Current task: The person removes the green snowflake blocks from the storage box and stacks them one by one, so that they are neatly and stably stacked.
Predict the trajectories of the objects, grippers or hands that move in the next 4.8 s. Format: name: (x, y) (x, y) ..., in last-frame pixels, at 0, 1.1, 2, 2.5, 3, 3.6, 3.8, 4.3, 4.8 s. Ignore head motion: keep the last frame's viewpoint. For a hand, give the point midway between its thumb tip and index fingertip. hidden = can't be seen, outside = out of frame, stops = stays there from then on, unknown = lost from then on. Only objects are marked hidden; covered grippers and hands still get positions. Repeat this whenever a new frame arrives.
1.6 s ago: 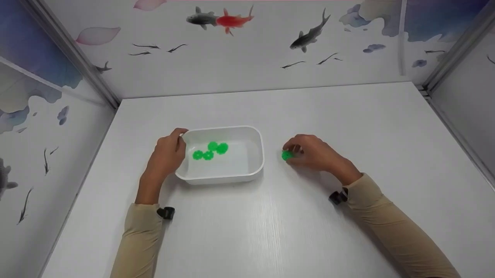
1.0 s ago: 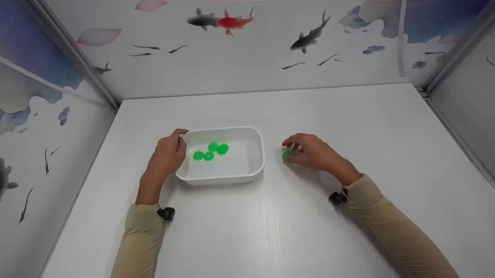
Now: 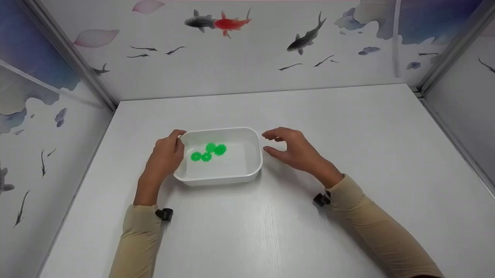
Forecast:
right hand: (267, 144) (240, 149) (228, 147) (225, 147) (224, 150) (223, 153) stops

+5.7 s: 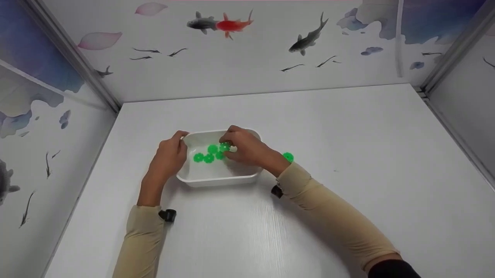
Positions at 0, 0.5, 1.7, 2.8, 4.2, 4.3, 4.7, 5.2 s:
green snowflake block: (224, 147) (228, 145) (252, 135) (278, 142) (287, 156) stops
right hand: (226, 150) (229, 149) (253, 139) (279, 146) (289, 158) stops

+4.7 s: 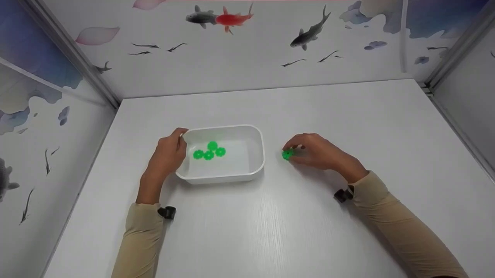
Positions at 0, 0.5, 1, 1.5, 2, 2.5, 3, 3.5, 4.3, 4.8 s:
right hand: (291, 156) (292, 156) (292, 156) (291, 157) (292, 156) (291, 157) (288, 145) (278, 140) (253, 142) (241, 143)

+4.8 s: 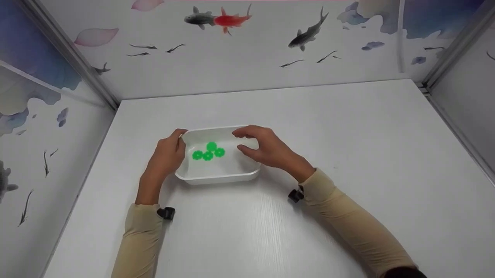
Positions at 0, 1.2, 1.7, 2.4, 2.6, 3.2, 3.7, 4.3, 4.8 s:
green snowflake block: (220, 152) (220, 152) (220, 152) (220, 153) (219, 153) (222, 152) (224, 151) (225, 145) (232, 139)
right hand: (240, 143) (223, 147) (223, 153) (223, 154) (223, 155) (229, 156) (231, 157) (229, 146) (236, 143)

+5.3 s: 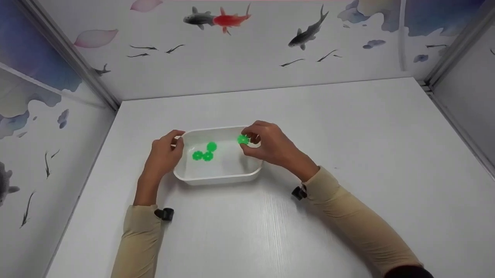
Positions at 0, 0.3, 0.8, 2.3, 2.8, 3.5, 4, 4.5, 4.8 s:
green snowflake block: (244, 140) (251, 141) (264, 143) (289, 152) stops
right hand: (247, 143) (254, 145) (267, 147) (292, 155) stops

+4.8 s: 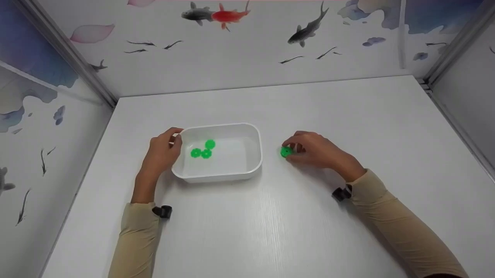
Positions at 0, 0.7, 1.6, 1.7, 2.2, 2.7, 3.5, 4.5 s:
right hand: (289, 154) (284, 138) (256, 138) (252, 138) (236, 141) (222, 144) (218, 147) (217, 153)

